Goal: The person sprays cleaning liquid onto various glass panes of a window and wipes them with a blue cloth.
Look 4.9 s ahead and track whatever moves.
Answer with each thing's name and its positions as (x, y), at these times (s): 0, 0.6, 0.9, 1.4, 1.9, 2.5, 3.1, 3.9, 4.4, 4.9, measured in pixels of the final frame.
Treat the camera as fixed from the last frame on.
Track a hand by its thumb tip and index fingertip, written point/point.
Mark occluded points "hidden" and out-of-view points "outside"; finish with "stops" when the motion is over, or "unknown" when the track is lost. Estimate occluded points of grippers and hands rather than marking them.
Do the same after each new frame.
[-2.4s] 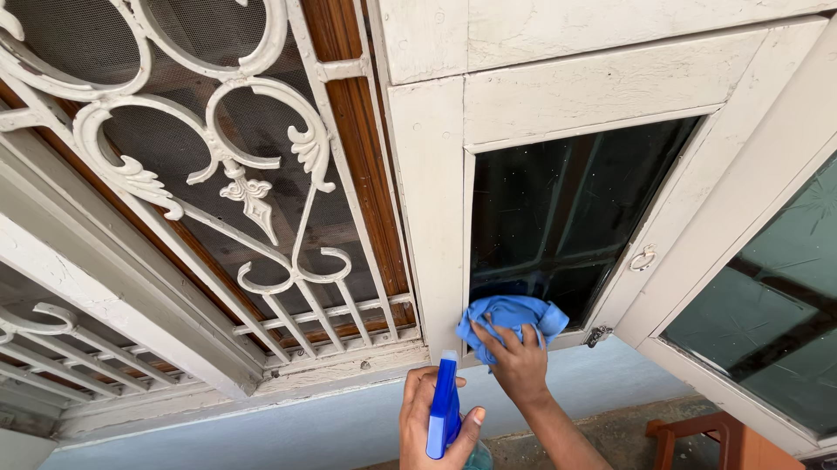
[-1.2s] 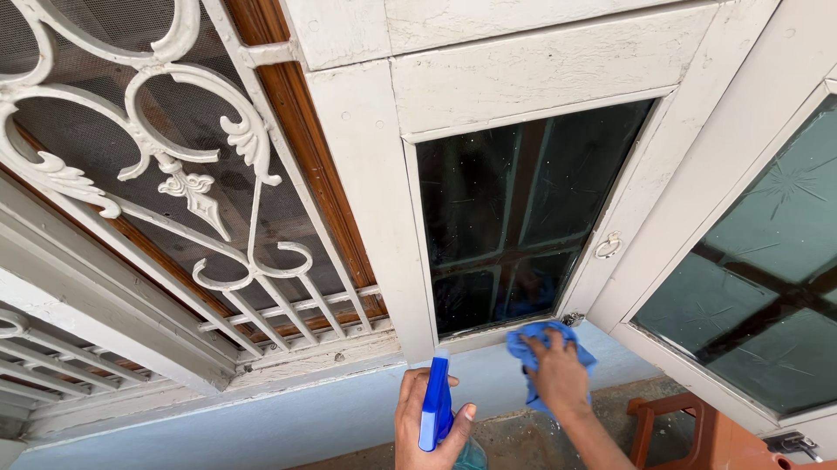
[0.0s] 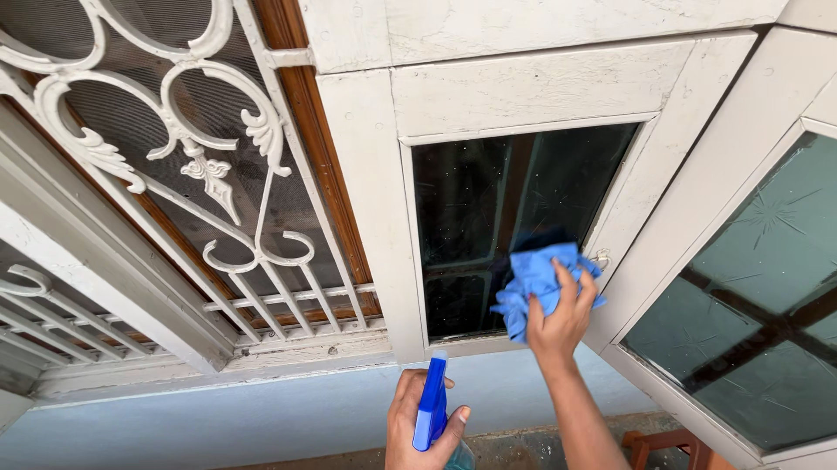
blue cloth: (544, 287) (436, 213) (441, 296) (444, 287) (485, 200) (555, 248) (593, 192) (583, 223) (454, 123) (641, 123)
spray bottle with blue trigger head: (439, 420) (405, 437) (396, 449) (382, 457) (401, 455) (420, 452) (445, 456) (429, 435) (424, 433) (446, 445)
left hand: (466, 409)/(448, 385) (430, 421)/(410, 397) (421, 427)/(404, 401) (409, 437)/(390, 412) (428, 438)/(409, 415) (452, 433)/(432, 411) (479, 452)/(462, 424) (465, 438)/(445, 415) (457, 435)/(440, 415) (479, 450)/(463, 426)
right hand: (533, 295)/(556, 263) (404, 240)/(420, 184) (415, 322)/(411, 281) (439, 314)/(436, 272) (483, 221)/(469, 173) (560, 253)/(574, 212) (566, 195)/(608, 137) (599, 214)/(614, 163) (413, 182)/(439, 99) (619, 153)/(634, 104)

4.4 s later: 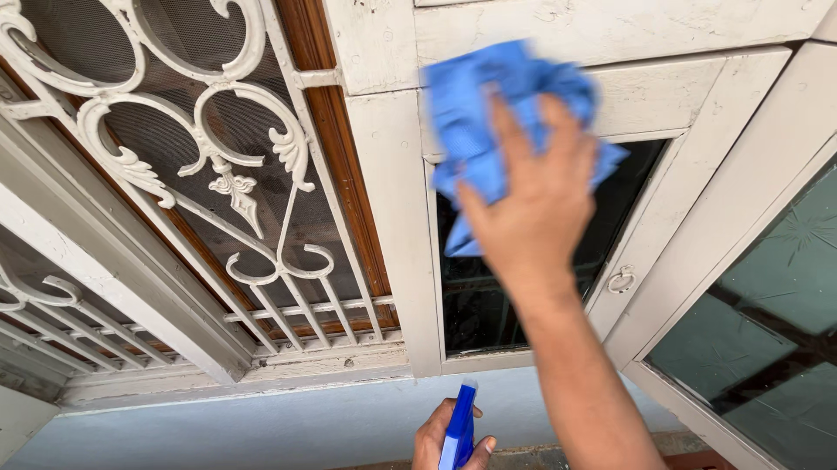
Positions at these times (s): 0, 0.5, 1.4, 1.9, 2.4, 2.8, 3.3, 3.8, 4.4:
blue cloth: (507, 131) (691, 131) (581, 361) (405, 187) (431, 324) (413, 356) (373, 278) (418, 377) (391, 248)
spray bottle with blue trigger head: (459, 435) (481, 447) (482, 460) (429, 459) (390, 460) (378, 463) (367, 468) (371, 468) (377, 457)
left hand: (492, 439)/(475, 418) (515, 454)/(498, 429) (518, 469)/(499, 446) (455, 451)/(439, 429) (410, 441)/(392, 427) (399, 438)/(382, 427) (389, 445)/(373, 432) (391, 446)/(375, 433) (398, 437)/(382, 425)
right hand: (463, 186)/(495, 108) (667, 160)/(685, 113) (583, 364)/(598, 343) (402, 240)/(406, 190) (421, 335)/(426, 317) (411, 380)/(399, 350) (365, 292)/(369, 261) (423, 391)/(404, 367) (390, 256)/(391, 229)

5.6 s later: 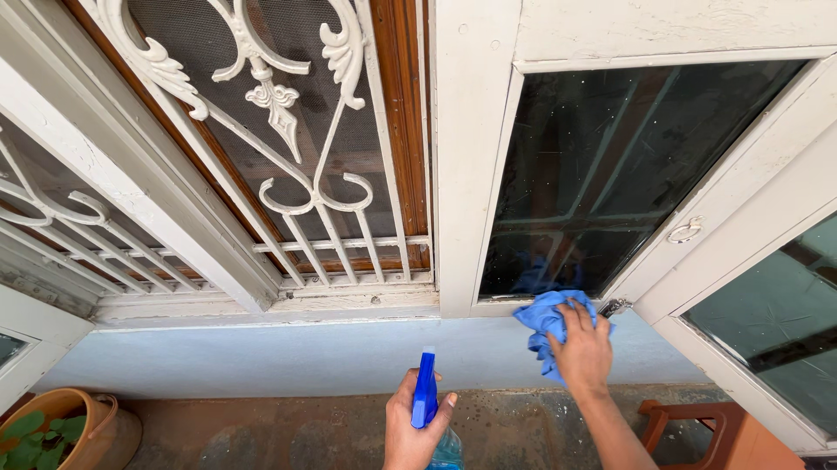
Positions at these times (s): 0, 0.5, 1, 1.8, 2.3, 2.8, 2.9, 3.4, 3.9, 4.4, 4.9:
blue cloth: (557, 326) (533, 336) (486, 349) (520, 366) (592, 336) (533, 319) (542, 320) (525, 328) (556, 319) (557, 331) (479, 341)
spray bottle with blue trigger head: (432, 411) (478, 413) (494, 413) (486, 418) (481, 420) (483, 421) (482, 423) (476, 425) (466, 421) (464, 420) (475, 427)
left hand: (454, 396)/(435, 382) (500, 398)/(482, 381) (517, 402)/(499, 386) (509, 405)/(491, 388) (503, 408)/(486, 392) (506, 406)/(487, 390) (507, 411)/(489, 394) (499, 408)/(479, 391) (490, 408)/(473, 391) (488, 407)/(471, 392) (496, 415)/(480, 398)
right hand: (551, 337)/(562, 304) (531, 354)/(533, 323) (504, 341)/(520, 326) (545, 351)/(538, 339) (613, 340)/(631, 330) (510, 338)/(538, 304) (530, 324)/(552, 300) (526, 335)/(552, 306) (546, 332)/(578, 295) (574, 342)/(562, 310) (494, 365)/(489, 318)

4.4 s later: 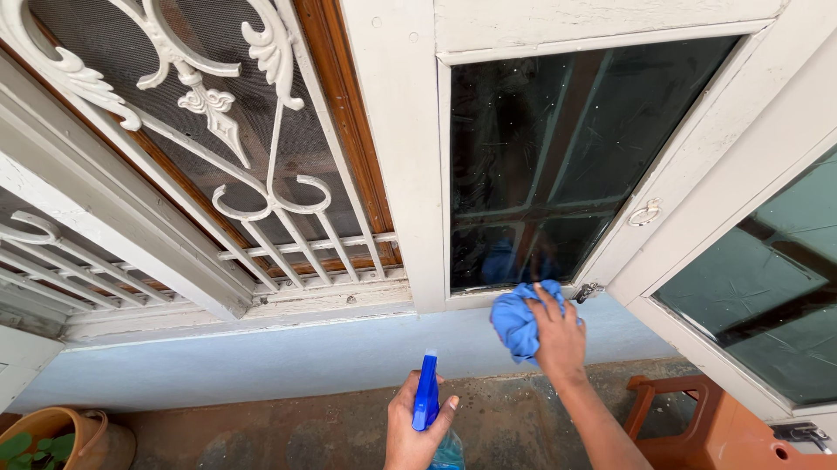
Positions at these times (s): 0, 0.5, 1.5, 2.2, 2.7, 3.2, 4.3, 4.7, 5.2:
blue cloth: (524, 317) (450, 333) (468, 241) (590, 214) (521, 226) (606, 106) (632, 196) outside (595, 30)
spray bottle with blue trigger head: (433, 414) (444, 419) (404, 419) (417, 426) (440, 387) (434, 379) (442, 389) (433, 387) (455, 378)
left hand: (455, 399)/(439, 385) (464, 406)/(448, 390) (424, 403)/(406, 390) (438, 414)/(422, 399) (465, 363)/(447, 345) (458, 355)/(440, 335) (471, 381)/(455, 358) (463, 380)/(447, 356) (487, 368)/(469, 340)
right hand: (542, 327)/(528, 297) (465, 356)/(458, 310) (426, 283)/(438, 244) (547, 225)/(603, 206) (498, 239)/(484, 226) (548, 122)/(593, 91) (600, 204)/(625, 167) outside (515, 67)/(546, 11)

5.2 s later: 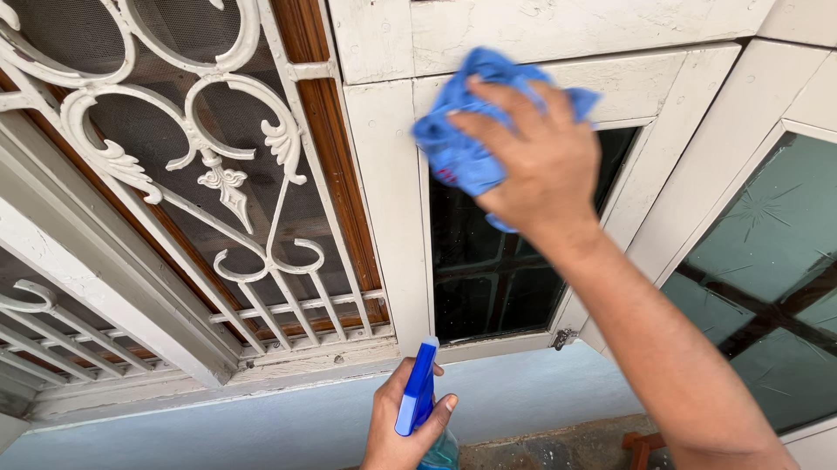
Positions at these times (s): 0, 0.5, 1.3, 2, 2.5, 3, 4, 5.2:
blue cloth: (494, 124) (698, 130) (554, 91) (579, 186) (473, 200) (488, 336) (597, 210) (616, 274)
spray bottle with blue trigger head: (426, 410) (424, 324) (399, 285) (389, 314) (385, 316) (387, 338) (390, 373) (415, 333)
left hand: (454, 398)/(438, 374) (463, 310)/(434, 294) (454, 244)/(419, 211) (433, 281)/(408, 254) (418, 292)/(394, 260) (418, 318)/(395, 289) (425, 359)/(405, 325) (457, 327)/(425, 306)
right hand: (444, 150)/(458, 114) (683, 150)/(694, 117) (521, 108)/(544, 50) (534, 205)/(541, 174) (442, 224)/(420, 174) (467, 364)/(445, 349) (574, 212)/(602, 151) (618, 277)/(639, 234)

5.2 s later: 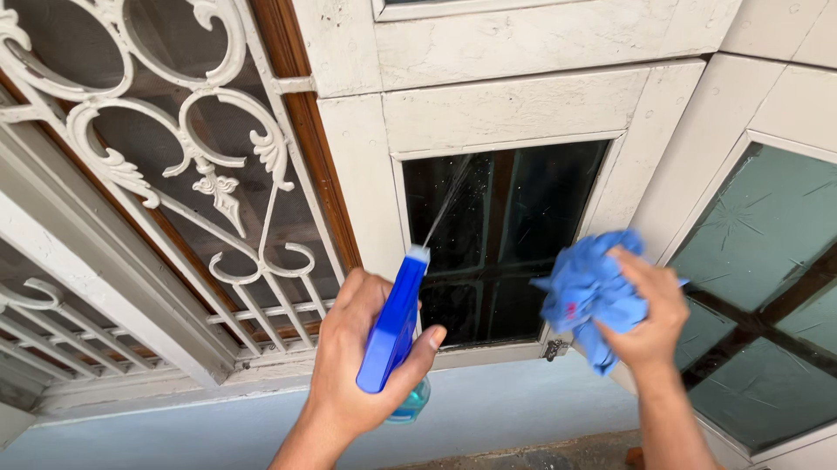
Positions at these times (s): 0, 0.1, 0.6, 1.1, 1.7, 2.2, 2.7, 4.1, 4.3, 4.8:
blue cloth: (595, 292) (667, 239) (591, 92) (456, 250) (444, 227) (467, 354) (492, 311) (366, 175) (371, 232) (420, 372)
spray bottle with blue trigger head: (398, 339) (393, 310) (338, 269) (331, 298) (358, 307) (371, 324) (340, 335) (304, 403) (299, 403) (327, 402)
left hand: (436, 335)/(408, 315) (436, 301)/(407, 275) (401, 239)/(364, 189) (380, 274)/(350, 225) (401, 278)/(374, 233) (413, 299)/(397, 270) (375, 309)/(354, 277) (324, 373)/(313, 348) (321, 377)/(310, 354) (352, 382)/(338, 356)
right hand: (597, 296)/(615, 256) (664, 236)/(700, 200) (574, 110)/(621, 36) (425, 273)/(405, 242) (402, 242)/(409, 191) (449, 376)/(430, 354) (486, 320)/(459, 309) (348, 213)/(373, 158) (347, 251)/(349, 219) (416, 388)/(395, 373)

